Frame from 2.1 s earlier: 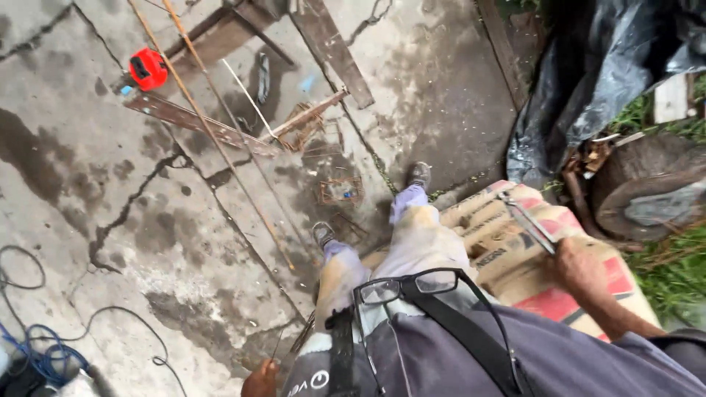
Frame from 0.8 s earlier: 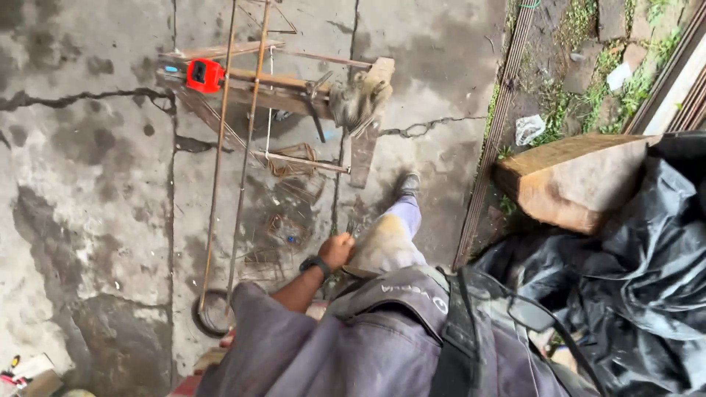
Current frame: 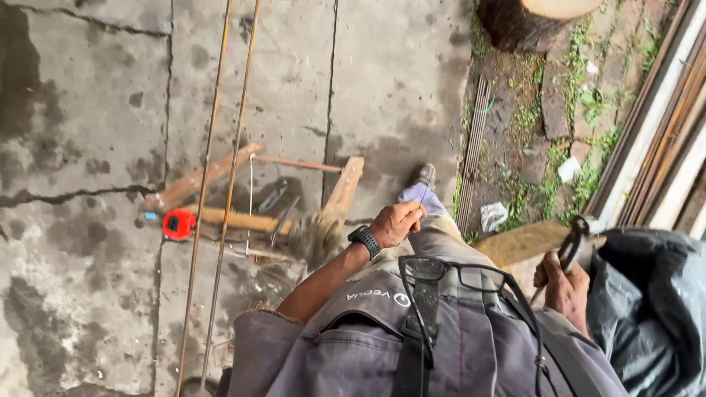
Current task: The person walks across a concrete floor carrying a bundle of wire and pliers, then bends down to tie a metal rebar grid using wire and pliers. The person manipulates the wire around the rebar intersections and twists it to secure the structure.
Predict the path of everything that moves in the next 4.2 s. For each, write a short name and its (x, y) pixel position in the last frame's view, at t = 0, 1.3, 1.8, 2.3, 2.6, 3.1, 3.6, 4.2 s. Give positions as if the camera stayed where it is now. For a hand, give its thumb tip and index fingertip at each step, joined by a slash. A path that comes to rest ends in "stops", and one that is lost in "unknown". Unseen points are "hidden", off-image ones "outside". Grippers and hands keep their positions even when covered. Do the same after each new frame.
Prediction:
long steel end-cutting pliers: (569, 249) outside outside outside outside outside (240, 44) (231, 80)
bundle of thin tie wire: (420, 201) outside outside outside (367, 5) (318, 130) (277, 160) (269, 174)
left hand: (418, 214)/(422, 224) outside outside outside outside (327, 109)/(329, 107) (290, 155)/(288, 149) (279, 171)/(275, 173)
right hand: (547, 255)/(543, 275) outside outside outside outside outside (227, 48)/(226, 48) (236, 89)/(226, 86)

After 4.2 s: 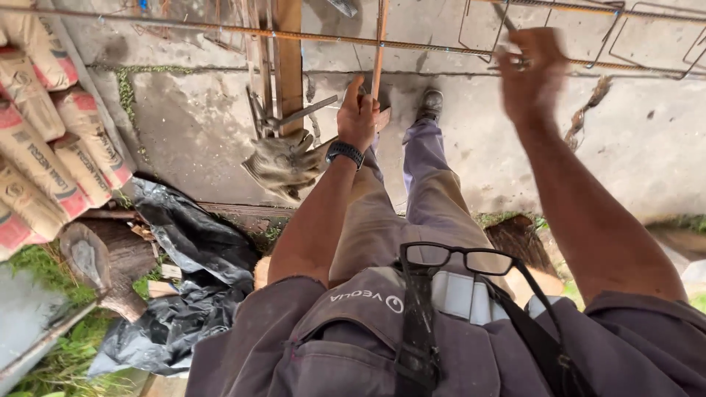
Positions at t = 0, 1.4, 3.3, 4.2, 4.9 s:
long steel end-cutting pliers: (510, 33) (509, 52) stops
bundle of thin tie wire: (360, 73) (346, 50) (336, 58) (347, 44) (346, 39)
left hand: (365, 96)/(362, 79) (369, 67)/(373, 57) (375, 55)/(377, 46) (373, 51)/(375, 44) (374, 47)/(376, 43)
right hand: (492, 52)/(500, 41) (384, 20)/(391, 23) (383, 24)/(380, 26) (387, 56)/(382, 57) (381, 35)/(384, 59)

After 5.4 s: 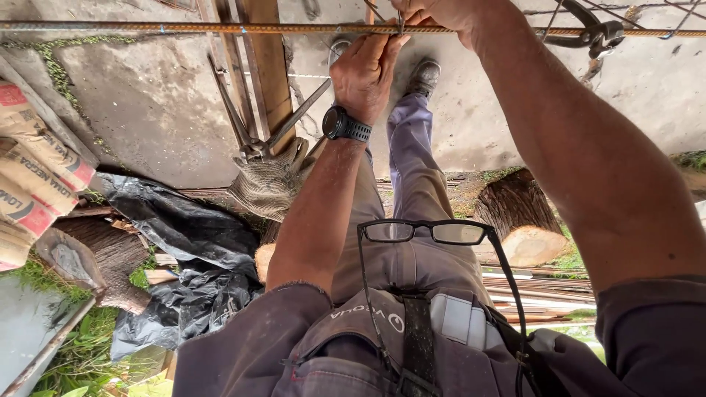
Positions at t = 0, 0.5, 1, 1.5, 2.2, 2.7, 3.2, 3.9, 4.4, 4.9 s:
long steel end-cutting pliers: (578, 29) (578, 29) (578, 29) (578, 29) (578, 29) (578, 29) (570, 51) (574, 158) (435, 148) (426, 144)
bundle of thin tie wire: (359, 28) (323, 40) (337, 46) (332, 67) hidden hidden hidden hidden (391, 218) (396, 216)
short piece of tie wire: (399, 24) (401, 26) (399, 29) (395, 33) (400, 42) (399, 58) (403, 62) (408, 65) (412, 66) (409, 58)
left hand: (403, 41)/(397, 29) (401, 40)/(399, 34) (396, 40)/(391, 53) (398, 43)/(394, 45) (406, 72)/(413, 75) (404, 84)/(417, 88) (406, 92)/(417, 76) (418, 109)/(423, 125) (426, 108)/(428, 124) (422, 104)/(426, 121)
right hand: (410, 4)/(404, 24) (410, 8)/outside (400, 29)/(408, 25) (390, 50)/(401, 25) (391, 40)/(408, 32) (385, 49)/(398, 32) (556, 56)/(585, 26) (518, 171)/(514, 185) (438, 192)/(426, 165) (435, 191)/(416, 164)

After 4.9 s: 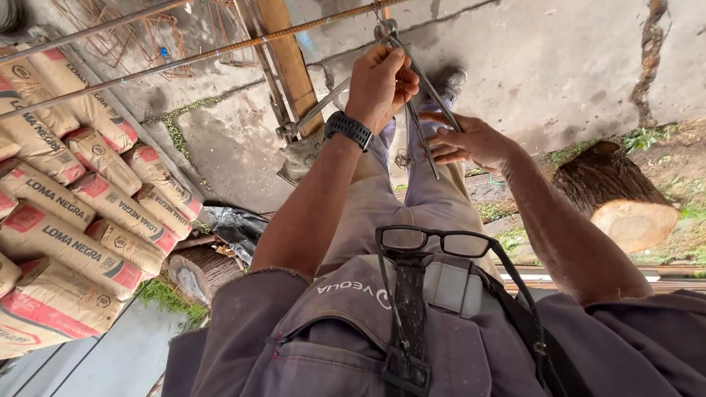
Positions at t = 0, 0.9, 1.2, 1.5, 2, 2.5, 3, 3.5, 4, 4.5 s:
long steel end-cutting pliers: (413, 86) (402, 83) (405, 85) (396, 81) (393, 80) (401, 88) (396, 88) (392, 70) (394, 83) (391, 80)
left hand: (402, 53)/(407, 66) (401, 56)/(405, 72) (400, 59)/(404, 72) (390, 63)/(389, 64) (419, 58)/(404, 93) (420, 59)/(417, 82) (426, 86)/(403, 97) (428, 77)/(413, 88) (415, 69)/(397, 97) (432, 80)/(393, 84)
right hand: (438, 132)/(422, 117) (417, 136)/(407, 118) (412, 132)/(398, 143) (399, 133)/(398, 149) (395, 153)/(411, 144) (393, 160)/(405, 155) (385, 157)/(390, 157) (387, 151)/(394, 151) (388, 154)/(393, 160) (392, 146)/(400, 147)

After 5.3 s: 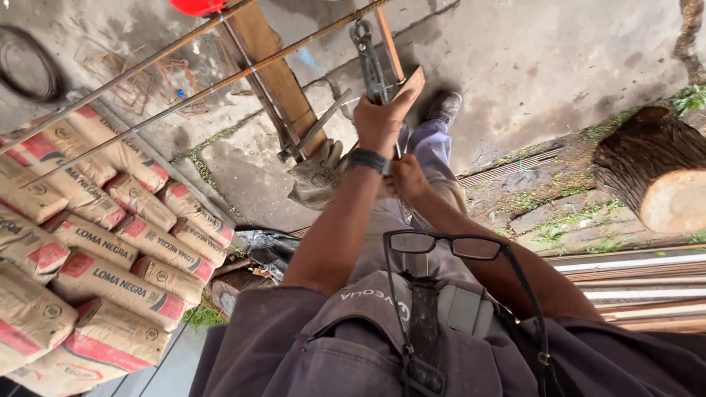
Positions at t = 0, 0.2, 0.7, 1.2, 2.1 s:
long steel end-cutting pliers: (375, 86) (371, 87) (370, 95) (372, 89) (405, 94)
bundle of thin tie wire: hidden (416, 223) (418, 227) (445, 226) (460, 214)
left hand: (414, 88)/(388, 100) (406, 104)/(383, 110) (394, 101)/(385, 103) (405, 90)/(390, 93) (365, 52)/(363, 51)
right hand: (387, 159)/(394, 173) (366, 174)/(379, 179) (369, 178)/(376, 178) (389, 166)/(399, 160) (425, 157)/(417, 121)

